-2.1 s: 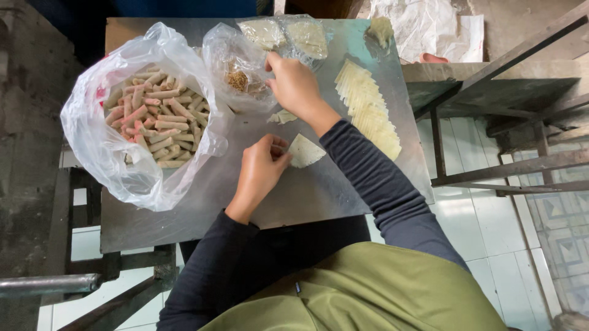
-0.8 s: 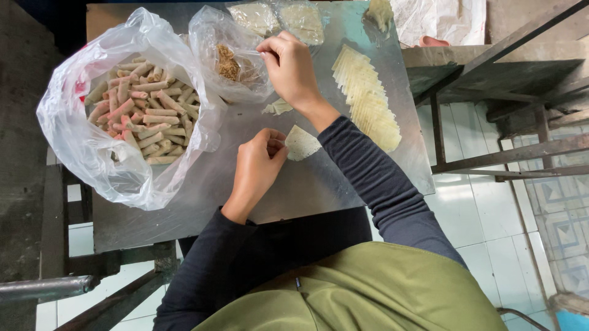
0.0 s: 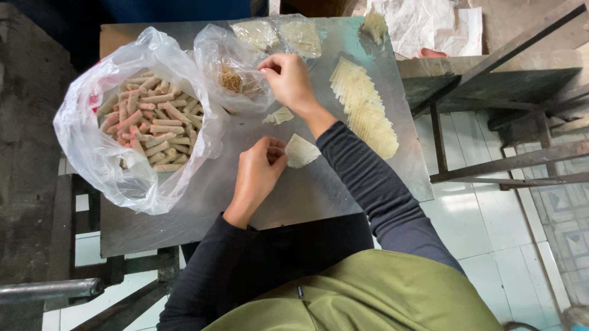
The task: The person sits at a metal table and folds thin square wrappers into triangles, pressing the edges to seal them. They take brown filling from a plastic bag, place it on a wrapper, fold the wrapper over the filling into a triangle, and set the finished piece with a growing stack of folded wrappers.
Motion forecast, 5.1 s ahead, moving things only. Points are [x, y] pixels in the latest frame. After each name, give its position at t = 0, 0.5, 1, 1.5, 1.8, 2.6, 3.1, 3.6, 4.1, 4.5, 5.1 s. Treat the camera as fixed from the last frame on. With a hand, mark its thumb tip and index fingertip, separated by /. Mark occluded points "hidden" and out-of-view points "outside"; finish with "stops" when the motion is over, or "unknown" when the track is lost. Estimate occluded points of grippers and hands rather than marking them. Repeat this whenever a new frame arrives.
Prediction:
small metal spoon: [250, 71] [305, 111] [317, 148] [332, 148] [297, 83] [247, 79] stops
left hand: [285, 156]/[280, 146] [283, 155]/[279, 144] [280, 152]/[275, 142] [273, 153]/[278, 143] [283, 155]/[282, 143] [289, 156]/[285, 145] [297, 157]/[291, 151] [301, 168]/[296, 160] [293, 150]/[293, 148] [294, 160]/[289, 156] [295, 151]/[291, 147]
right hand: [263, 69]/[261, 67] [336, 113]/[329, 110] [343, 146]/[335, 142] [369, 152]/[353, 146] [323, 93]/[323, 90] [332, 169]/[319, 147] [320, 155]/[323, 151] [309, 159]/[309, 147] [307, 149]/[302, 145] [303, 152]/[303, 145] [302, 147]/[305, 143]

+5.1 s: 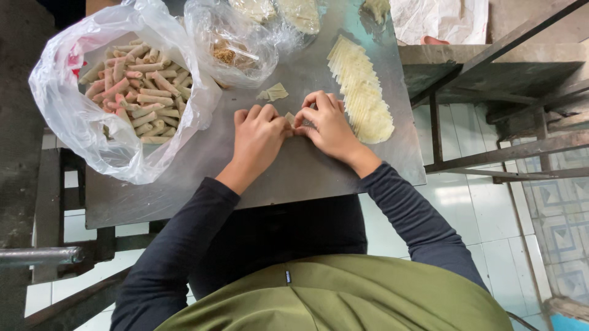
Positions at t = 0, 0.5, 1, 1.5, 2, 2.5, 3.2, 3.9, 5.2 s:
small metal spoon: [241, 52] [241, 52] [241, 52] [241, 52] [241, 52] [241, 52] [241, 52] [217, 35] [303, 135]
thin pale wrapper: [291, 124] [290, 119] [285, 107] hidden hidden hidden hidden hidden hidden
thin pale wrapper: hidden hidden hidden hidden [367, 122] [373, 121] [297, 134] [292, 139] [289, 138]
left hand: [289, 133]/[286, 129] [284, 124]/[280, 124] [279, 90]/[269, 91] [167, 50]/[144, 52] [352, 140]/[354, 126] [354, 134]/[359, 124] [286, 126]/[282, 124] [279, 142]/[274, 131] [272, 145]/[266, 133]
right hand: [297, 130]/[300, 126] [295, 123]/[299, 118] [299, 82]/[306, 81] [373, 125]/[377, 120] [365, 131]/[364, 127] [388, 105]/[384, 105] [270, 72]/[271, 59] [214, 34]/[217, 30] [325, 130]/[317, 130]

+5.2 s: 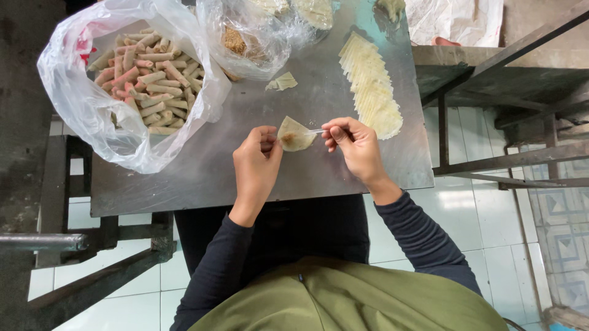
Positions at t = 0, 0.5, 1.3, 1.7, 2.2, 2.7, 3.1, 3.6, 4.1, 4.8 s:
small metal spoon: [311, 132] [324, 119] hidden hidden hidden hidden hidden hidden hidden hidden
thin pale wrapper: [295, 135] [296, 135] [299, 138] [294, 135] [298, 136] [293, 132] [292, 133] [291, 127] [290, 122] [287, 107]
left hand: [279, 141]/[273, 129] [276, 138]/[276, 130] [290, 148]/[290, 145] [286, 153]/[291, 143] [285, 153]/[289, 143] [286, 153]/[290, 146] [287, 136]/[285, 134] [287, 132]/[281, 133] [284, 124]/[280, 123] [276, 93]/[268, 81]
right hand: [333, 128]/[325, 128] [349, 122]/[342, 120] [317, 143]/[323, 135] [309, 143]/[316, 132] [311, 143]/[318, 137] [302, 150]/[298, 137] [300, 133]/[299, 129] [296, 134]/[303, 129] [294, 125]/[301, 122] [291, 90]/[299, 85]

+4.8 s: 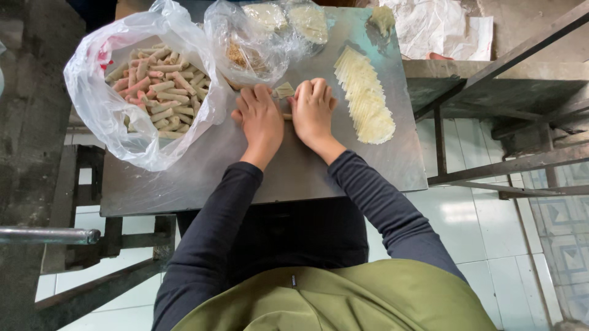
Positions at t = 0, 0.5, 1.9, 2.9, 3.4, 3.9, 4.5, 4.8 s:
small metal spoon: hidden hidden hidden hidden hidden [261, 44] [297, 133] [297, 140]
thin pale wrapper: [287, 117] [282, 102] hidden hidden hidden hidden hidden hidden
thin pale wrapper: hidden hidden [372, 104] [290, 145] [284, 148] [283, 148] stops
left hand: [277, 103]/[268, 92] [273, 105]/[269, 105] [339, 118]/[344, 114] [278, 147]/[273, 133] [265, 151]/[262, 141] [242, 97]/[241, 81] [269, 155]/[261, 151] [269, 150]/[263, 147]
right hand: [291, 101]/[299, 95] [375, 121]/[379, 118] [376, 94]/[375, 94] [248, 50]/[248, 44] [260, 31]/[261, 31] [283, 29]/[278, 30] [318, 124]/[313, 121] [314, 136]/[311, 132]

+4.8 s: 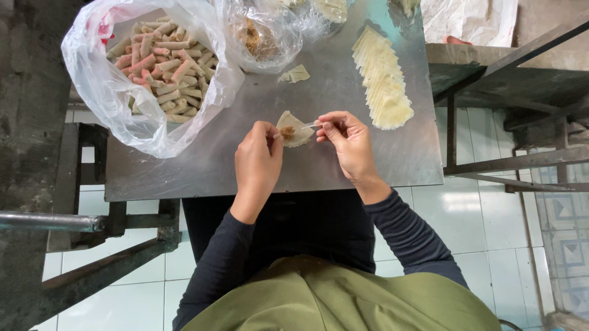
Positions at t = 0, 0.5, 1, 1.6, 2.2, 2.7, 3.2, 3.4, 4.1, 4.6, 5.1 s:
small metal spoon: [307, 127] [319, 131] [260, 34] [250, 44] stops
thin pale wrapper: [294, 131] [294, 131] [296, 131] [295, 133] [290, 128] [290, 129] [290, 123] [289, 123] [287, 114] [286, 103] hidden
left hand: [278, 137]/[272, 133] [284, 142]/[277, 130] [287, 140]/[285, 131] [283, 153]/[290, 137] [282, 142]/[286, 138] [281, 134]/[282, 130] [285, 130]/[282, 126] [283, 128]/[282, 129] [279, 110]/[273, 108] [288, 100]/[279, 97] [198, 52]/[183, 38]
right hand: [325, 123]/[322, 119] [341, 130]/[337, 127] [271, 54]/[262, 20] [308, 138]/[313, 136] [294, 147]/[291, 135] [292, 133]/[295, 125] [291, 129]/[297, 124] [293, 128]/[296, 123] [294, 108]/[299, 103] [355, 86]/[363, 82] [386, 134]/[391, 124]

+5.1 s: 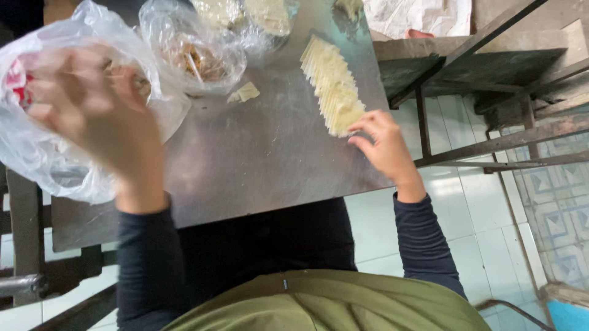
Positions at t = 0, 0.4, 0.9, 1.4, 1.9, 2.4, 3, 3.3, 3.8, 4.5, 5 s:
small metal spoon: [194, 67] [194, 67] [194, 67] [194, 67] [200, 63] [199, 45] [202, 45] [206, 42] [245, 46] [274, 135] [283, 109]
thin pale wrapper: hidden hidden [343, 116] [262, 142] [268, 140] [270, 141] [264, 142] stops
thin pale wrapper: hidden hidden [385, 97] [298, 121] [295, 144] stops
left hand: [139, 82]/[120, 69] [323, 131]/[325, 126] [324, 117]/[325, 115] [247, 151]/[245, 147] [251, 149]/[247, 138] [252, 150]/[249, 139] [197, 86]/[194, 63] [197, 111]/[196, 99] [253, 155]/[241, 154] [244, 145]/[235, 136] [245, 148]/[237, 139]
right hand: [351, 138]/[354, 127] [337, 128]/[338, 123] [394, 79]/[390, 78] [307, 123]/[307, 121] [226, 64]/[213, 59] [208, 46]/[200, 38] [217, 46]/[215, 44] [222, 40]/[222, 39] [278, 38]/[274, 37] [295, 130]/[291, 125] [315, 105]/[311, 99]

